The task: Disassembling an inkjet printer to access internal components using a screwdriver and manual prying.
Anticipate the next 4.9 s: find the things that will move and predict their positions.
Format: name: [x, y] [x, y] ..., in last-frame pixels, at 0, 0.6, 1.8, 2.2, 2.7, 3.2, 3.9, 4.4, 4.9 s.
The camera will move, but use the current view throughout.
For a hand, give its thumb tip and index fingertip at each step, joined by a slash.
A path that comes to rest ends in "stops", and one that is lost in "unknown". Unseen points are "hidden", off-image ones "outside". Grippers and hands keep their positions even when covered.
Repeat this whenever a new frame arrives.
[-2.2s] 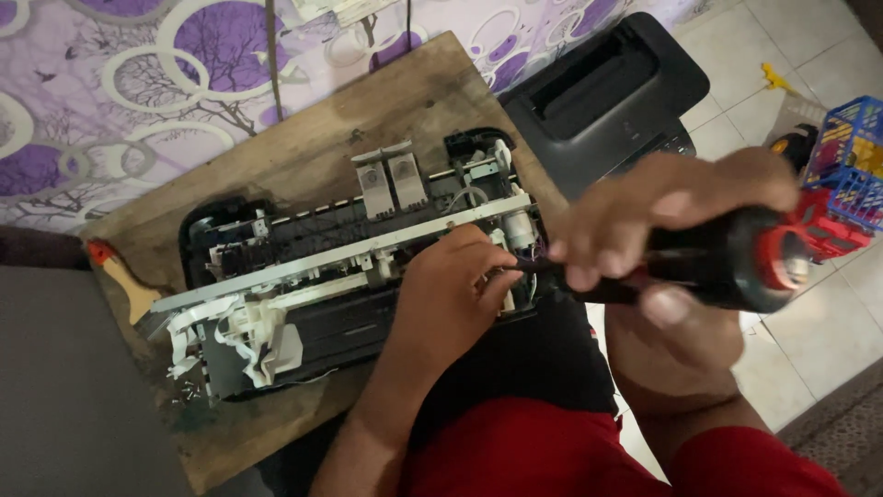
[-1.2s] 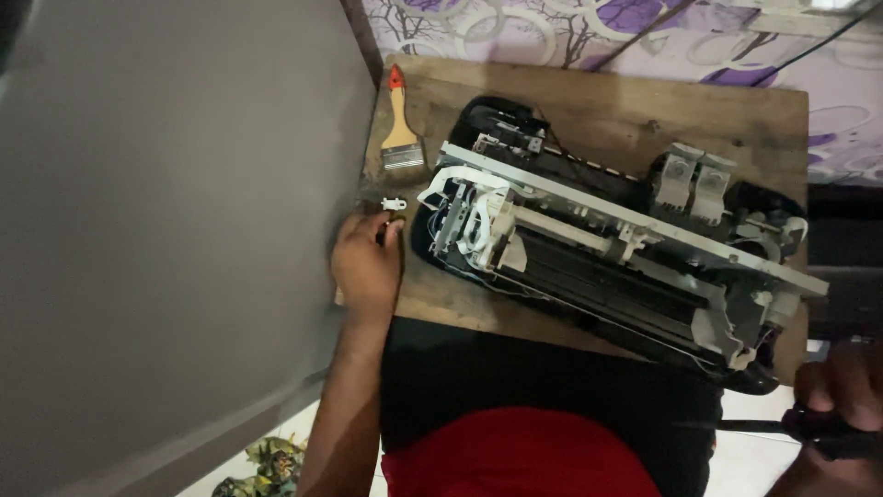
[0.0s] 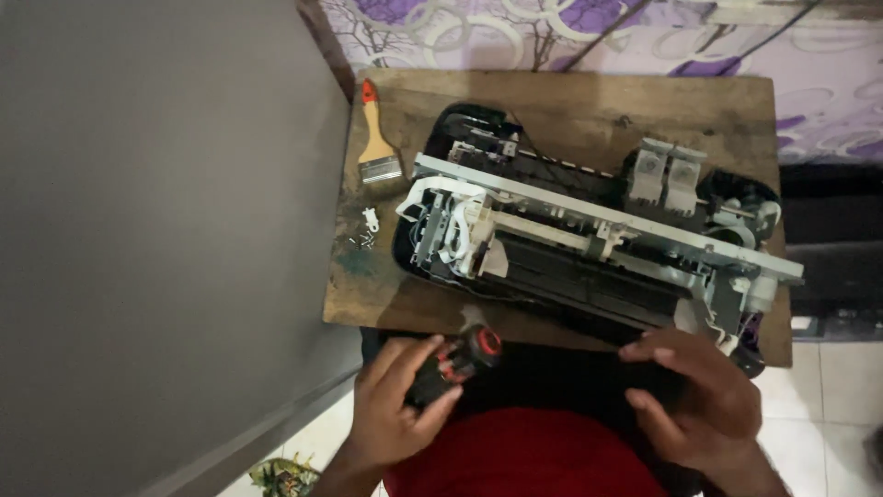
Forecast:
black and red multi-bit screwdriver: [448, 366] [425, 336] [375, 296] [346, 269] [402, 306] [395, 303] [408, 304] [547, 360] [564, 337]
opened inkjet printer chassis: [586, 237] [586, 237] [598, 216] [596, 207] [582, 201] [572, 193] [568, 183] stops
left hand: [456, 386]/[436, 338] [435, 358]/[409, 318] [402, 319]/[399, 289] [374, 286]/[363, 256] [423, 328]/[411, 284] [419, 323]/[406, 280] [436, 319]/[427, 288] [546, 380]/[551, 333] [549, 351]/[564, 314]
right hand: [632, 390]/[660, 351] [569, 320]/[580, 298] [824, 302]/[818, 274] [817, 295]/[822, 269] [802, 289]/[814, 256] [782, 262]/[791, 236] [774, 250]/[789, 220] [782, 253]/[792, 221] [805, 228]/[857, 196]

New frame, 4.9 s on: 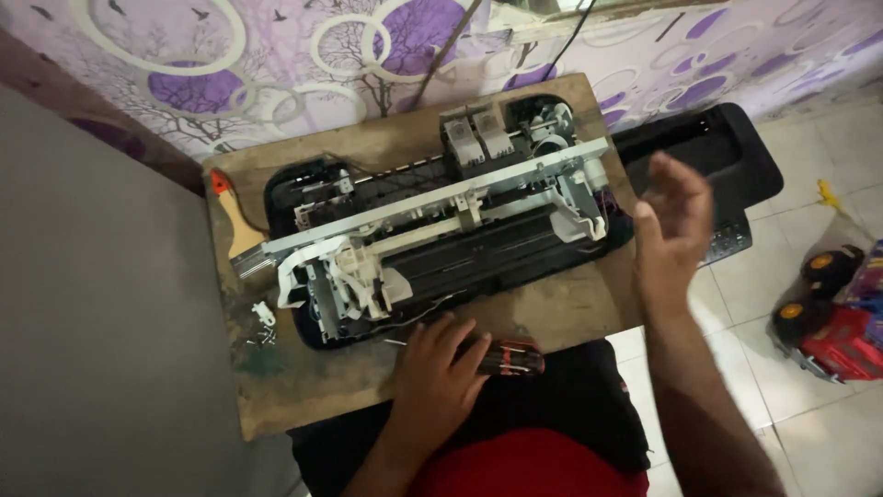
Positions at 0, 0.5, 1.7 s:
black and red multi-bit screwdriver: [494, 358] [479, 334] [477, 341]
left hand: [486, 375]/[486, 337] [472, 359]/[469, 342] unknown
right hand: [644, 202]/[669, 167] [533, 190]/[520, 158] [561, 224]/[542, 184]

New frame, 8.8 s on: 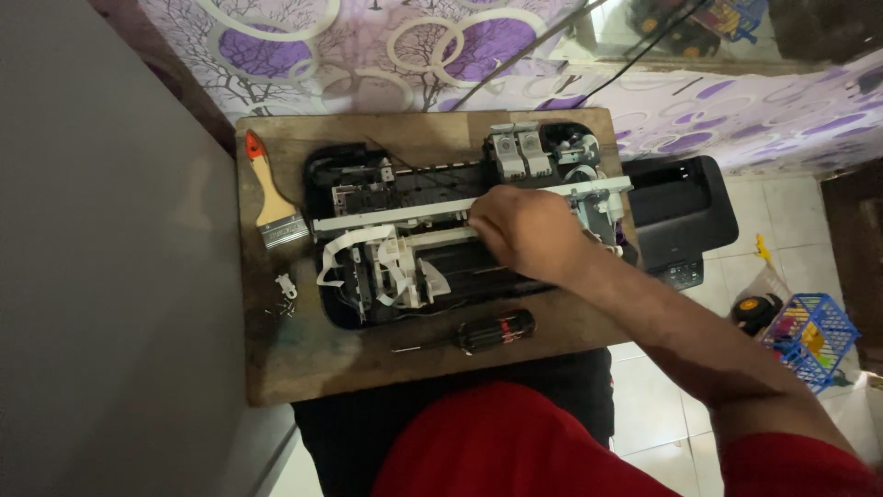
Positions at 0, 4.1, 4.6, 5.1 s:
right hand: [468, 222]/[478, 217] [442, 222]/[444, 221] [464, 222]/[472, 227] [483, 399]/[480, 397]

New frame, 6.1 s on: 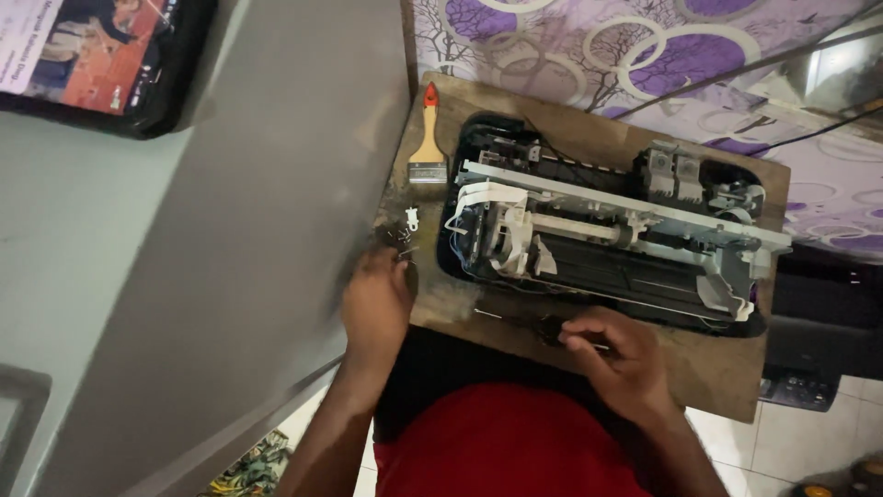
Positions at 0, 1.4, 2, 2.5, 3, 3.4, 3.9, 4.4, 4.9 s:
black and red multi-bit screwdriver: [559, 330] [559, 330] [559, 330] [559, 330] [559, 330] [559, 330] [551, 329] [567, 356] [681, 454]
opened inkjet printer chassis: [607, 228] [607, 228] [607, 228] [607, 228] [607, 228] [607, 228] [607, 228] [590, 221] [604, 243]
left hand: [400, 265]/[393, 251] [436, 276]/[447, 270] [429, 286]/[431, 274] unknown

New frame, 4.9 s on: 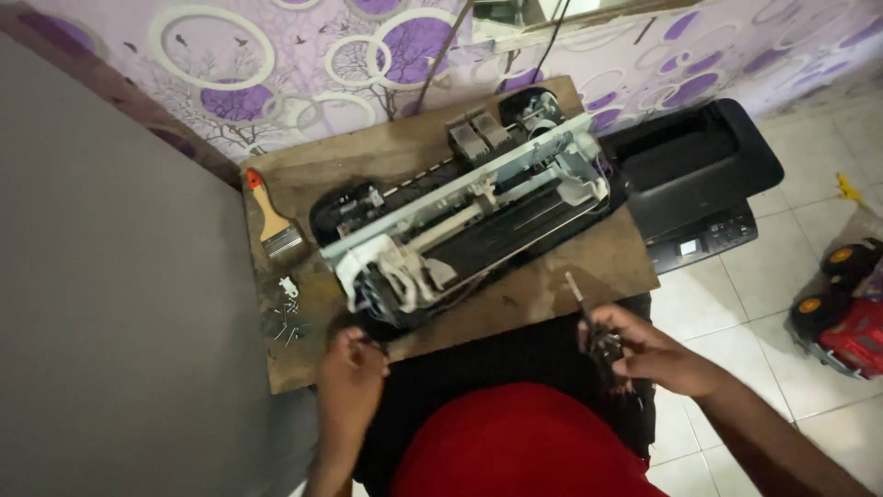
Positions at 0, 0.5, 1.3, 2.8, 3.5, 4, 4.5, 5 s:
black and red multi-bit screwdriver: [604, 351] [635, 349] [633, 345] [685, 420] [784, 310] [807, 367] [799, 363] [795, 363]
opened inkjet printer chassis: [466, 214] [519, 217] [547, 231] [584, 266] [599, 256] stops
left hand: [371, 348]/[368, 336] [492, 400]/[501, 387] [419, 291]/[420, 279] [513, 114]/[521, 109] [466, 250]/[442, 214] [544, 297]/[521, 255] [530, 294]/[507, 247] [532, 289]/[508, 245]
right hand: [611, 364]/[582, 327] [640, 323]/[618, 290] [631, 311]/[621, 289] [695, 375]/[685, 355] [780, 281]/[768, 278] [807, 330]/[796, 318] [801, 322]/[789, 315] [792, 322]/[782, 313]

